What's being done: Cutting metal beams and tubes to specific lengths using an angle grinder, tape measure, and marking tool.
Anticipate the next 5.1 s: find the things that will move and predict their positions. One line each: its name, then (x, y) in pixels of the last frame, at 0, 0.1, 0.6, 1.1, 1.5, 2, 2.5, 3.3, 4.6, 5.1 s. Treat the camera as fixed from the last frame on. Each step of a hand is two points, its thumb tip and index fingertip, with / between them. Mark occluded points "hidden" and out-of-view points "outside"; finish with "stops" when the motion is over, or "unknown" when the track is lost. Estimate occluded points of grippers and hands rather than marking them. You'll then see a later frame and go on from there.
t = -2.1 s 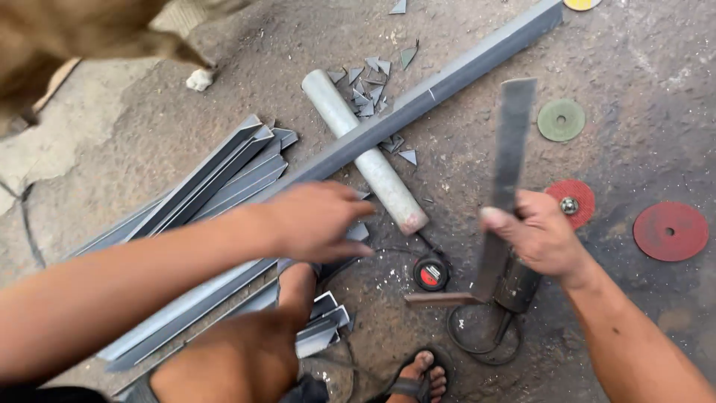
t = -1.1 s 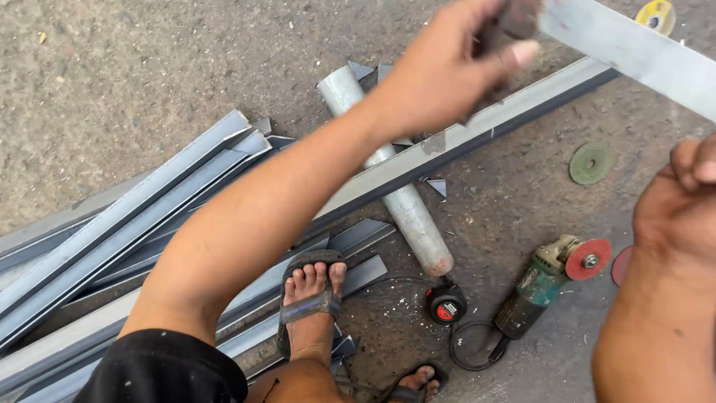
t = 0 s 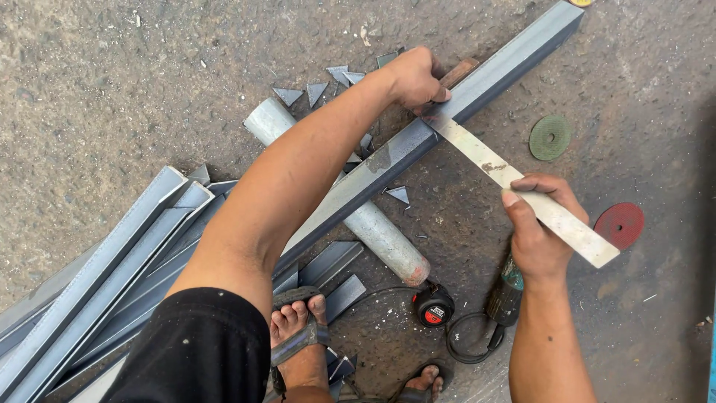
metal try square with brown handle: (498, 170) (499, 169) (507, 170) (495, 174) (492, 177) (496, 175) (498, 174) (499, 175) (494, 180) (459, 78)
white marking chalk: hidden hidden hidden hidden hidden (476, 249) (510, 125) (494, 78) (417, 117) (415, 120)
left hand: (451, 98)/(442, 97) (451, 93)/(444, 91) (448, 98)/(449, 74) (444, 98)/(448, 77) (435, 103)/(449, 72) (437, 104)/(451, 70) (438, 106)/(451, 71) (437, 106)/(452, 72) (435, 100)/(453, 85) (417, 89)/(453, 75)
right hand: (512, 192)/(519, 184) (514, 191)/(520, 182) (522, 196)/(534, 180) (514, 203)/(528, 181) (497, 212)/(515, 187) (472, 261)/(457, 238) (503, 130)/(503, 124) (491, 84)/(499, 76) (427, 122)/(422, 112) (426, 125)/(433, 120)

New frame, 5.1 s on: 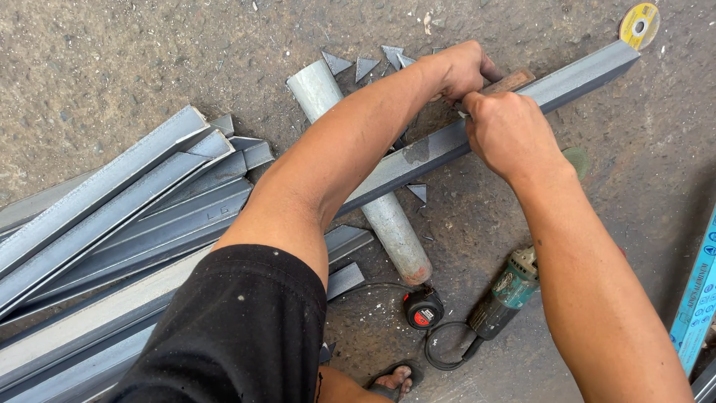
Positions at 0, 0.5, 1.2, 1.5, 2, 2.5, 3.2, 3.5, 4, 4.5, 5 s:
metal try square with brown handle: (509, 85) (528, 188) (523, 190) (506, 84) (511, 167) (632, 72) (583, 120) (484, 83) (468, 68) (464, 61) (460, 58)
white marking chalk: (463, 114) (496, 118) (470, 117) (492, 140) (542, 192) (618, 271) hidden hidden hidden hidden hidden
left hand: (466, 86)/(502, 81) (482, 109)/(503, 88) (470, 92)/(502, 80) (463, 87)/(500, 79) (482, 108)/(504, 87) (558, 22)/(554, 27) (484, 249)/(472, 236) (431, 213)/(420, 209) (423, 204)/(407, 195) (435, 199)/(443, 186) (442, 182)/(472, 162)
right hand: (474, 122)/(481, 119) (506, 130)/(502, 117) (476, 123)/(482, 118) (474, 128)/(471, 128) (528, 162)/(536, 165) (650, 279)/(640, 264) (529, 199)/(524, 201) (467, 182)/(472, 180) (466, 156)/(463, 164) stops

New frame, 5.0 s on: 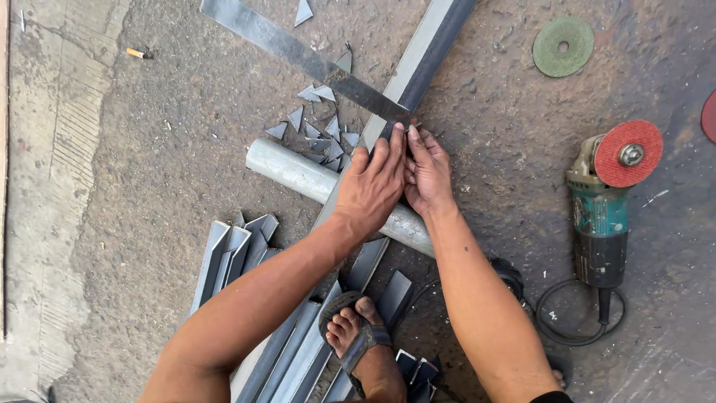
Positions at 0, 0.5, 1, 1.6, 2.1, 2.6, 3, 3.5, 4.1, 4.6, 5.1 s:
white marking chalk: hidden hidden hidden hidden hidden hidden (447, 150) (421, 114) (425, 107) (409, 107) (416, 116)
right hand: (411, 129)/(409, 133) (409, 129)/(404, 128) (408, 130)/(404, 134) (410, 129)/(405, 132) (409, 131)/(403, 133) (409, 130)/(404, 133) (446, 156)/(450, 129) (427, 115)/(429, 99) (422, 112)/(424, 98) (412, 109)/(412, 102) (419, 123)/(419, 119)

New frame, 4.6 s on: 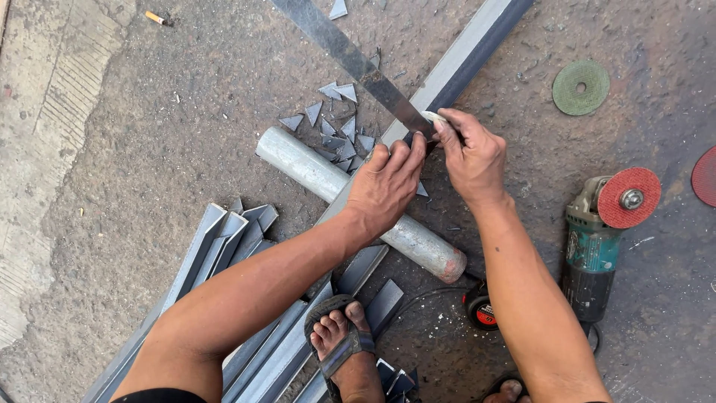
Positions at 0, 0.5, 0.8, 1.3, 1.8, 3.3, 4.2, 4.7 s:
metal try square with brown handle: (349, 58) (359, 65) (363, 67) (360, 61) (363, 67) (544, 195) outside outside
white marking chalk: (435, 118) (439, 128) (449, 124) (435, 117) (450, 147) hidden (711, 261) (711, 261)
long gray steel angle beam: (333, 208) (333, 208) (333, 208) (333, 208) (333, 208) (258, 320) (275, 304) (266, 313)
left hand: (404, 174)/(418, 148) (407, 173)/(420, 147) (407, 174)/(421, 146) (406, 173)/(420, 146) (405, 173)/(421, 145) (325, 259)/(295, 245) (271, 314)/(256, 297) (268, 333)/(253, 318)
right hand: (441, 120)/(442, 113) (444, 134)/(444, 130) (456, 134)/(456, 131) (441, 120)/(441, 117) (455, 152)/(455, 147) outside (711, 201)/outside (567, 105)/(616, 76)

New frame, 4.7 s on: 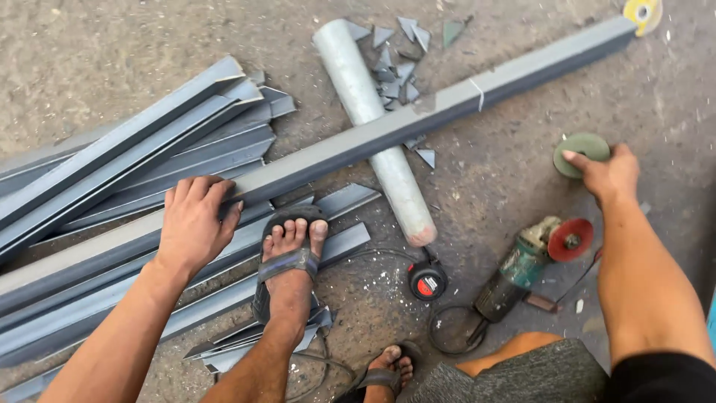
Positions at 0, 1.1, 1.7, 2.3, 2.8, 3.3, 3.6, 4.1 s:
long gray steel angle beam: (246, 188) (236, 196) (237, 191) (237, 188) (265, 173) (251, 184) stops
green cutting disc: (582, 154) (457, 80) (450, 88) (466, 189) stops
teal angle grinder with red disc: (520, 266) (520, 266) (520, 266) (520, 266) (518, 267) (550, 159) (580, 130) (575, 149)
left hand: (240, 208)/(230, 187) (211, 225)/(199, 208) (224, 219)/(216, 203) (223, 219)/(218, 203) (311, 203)/(316, 179) (537, 333)/(521, 218) (518, 301)/(517, 174) (405, 212)/(403, 167)
right hand: (566, 152)/(604, 150) (462, 69)/(474, 59) (457, 86)/(467, 81) (474, 181)/(474, 167) (517, 276)/(538, 277) (530, 182)/(545, 168) (558, 181)/(556, 138) (545, 177)/(547, 163)

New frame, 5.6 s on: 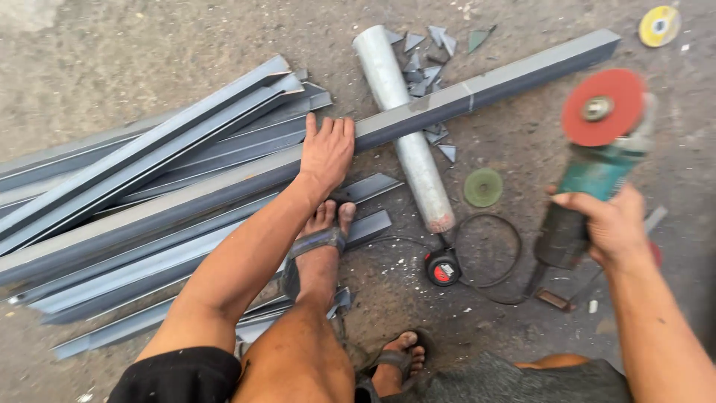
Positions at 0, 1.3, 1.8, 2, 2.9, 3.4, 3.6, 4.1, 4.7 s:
long gray steel angle beam: (263, 176) (274, 192) (274, 196) (276, 195) stops
teal angle grinder with red disc: (591, 181) (540, 188) (539, 187) (538, 185) (535, 182) (533, 178) stops
left hand: (340, 155)/(345, 132) (361, 179)/(361, 156) (361, 179)/(362, 157) (361, 179)/(364, 156) (361, 178)/(364, 153) (361, 177)/(365, 152) (360, 177)/(365, 152) (362, 180)/(365, 152) (364, 183)/(366, 152)
right hand: (559, 198)/(566, 184) (523, 215)/(541, 196) (520, 215)/(537, 197) (521, 211)/(540, 195) (514, 210)/(537, 190) (514, 206)/(536, 186) (513, 207)/(536, 185) (513, 203)/(535, 183) (512, 201)/(537, 180)

